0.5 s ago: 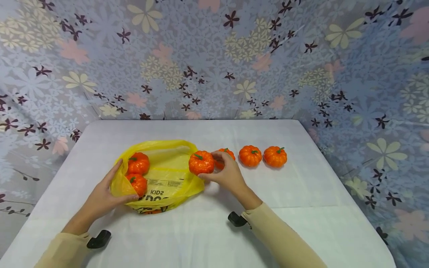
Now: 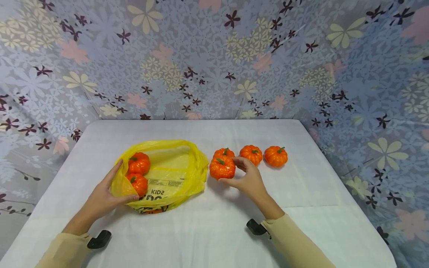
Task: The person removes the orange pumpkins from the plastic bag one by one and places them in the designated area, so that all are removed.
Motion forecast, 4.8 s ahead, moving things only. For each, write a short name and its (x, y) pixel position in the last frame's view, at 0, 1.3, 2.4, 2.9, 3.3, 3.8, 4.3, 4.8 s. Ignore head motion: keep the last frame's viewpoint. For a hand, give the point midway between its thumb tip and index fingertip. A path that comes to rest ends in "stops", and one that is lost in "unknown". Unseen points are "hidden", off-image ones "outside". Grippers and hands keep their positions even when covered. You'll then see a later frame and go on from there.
small orange pumpkin: (222, 168) (284, 179) stops
right hand: (232, 169) (293, 179) (297, 175) (293, 167) (282, 160) (264, 157) (241, 155) (222, 157)

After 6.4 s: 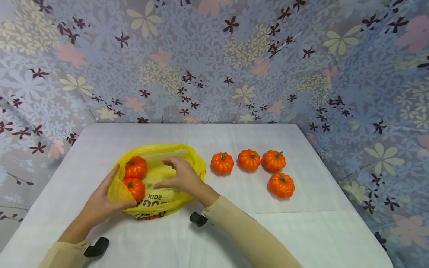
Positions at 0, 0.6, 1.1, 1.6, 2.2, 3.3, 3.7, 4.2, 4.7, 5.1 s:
small orange pumpkin: (133, 190) (133, 190) (133, 190) (131, 189) (136, 188) (170, 165) (185, 165) (209, 171) (233, 175) (244, 181)
right hand: (164, 173) (149, 182) (143, 187) (141, 188) (147, 185) (180, 164) (196, 164) (220, 171) (243, 176) (253, 182)

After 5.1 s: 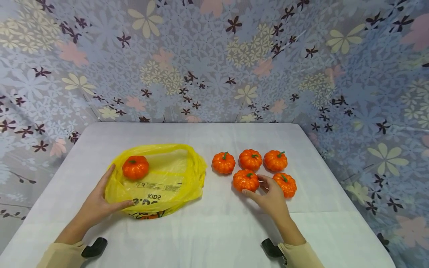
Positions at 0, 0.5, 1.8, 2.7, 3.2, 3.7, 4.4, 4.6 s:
small orange pumpkin: (246, 182) (253, 184) stops
right hand: (255, 182) (262, 186) (244, 170) (204, 168) (188, 168) (175, 172) (160, 173) (158, 174)

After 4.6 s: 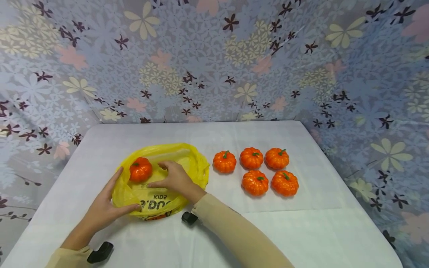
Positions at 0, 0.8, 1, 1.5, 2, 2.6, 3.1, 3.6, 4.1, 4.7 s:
small orange pumpkin: (141, 170) (141, 170) (141, 170) (140, 172) (142, 175) (155, 167) (177, 162) (202, 163) (216, 174) (224, 182)
right hand: (159, 174) (153, 175) (152, 175) (149, 174) (152, 174) (165, 167) (189, 163) (215, 166) (228, 177) (233, 186)

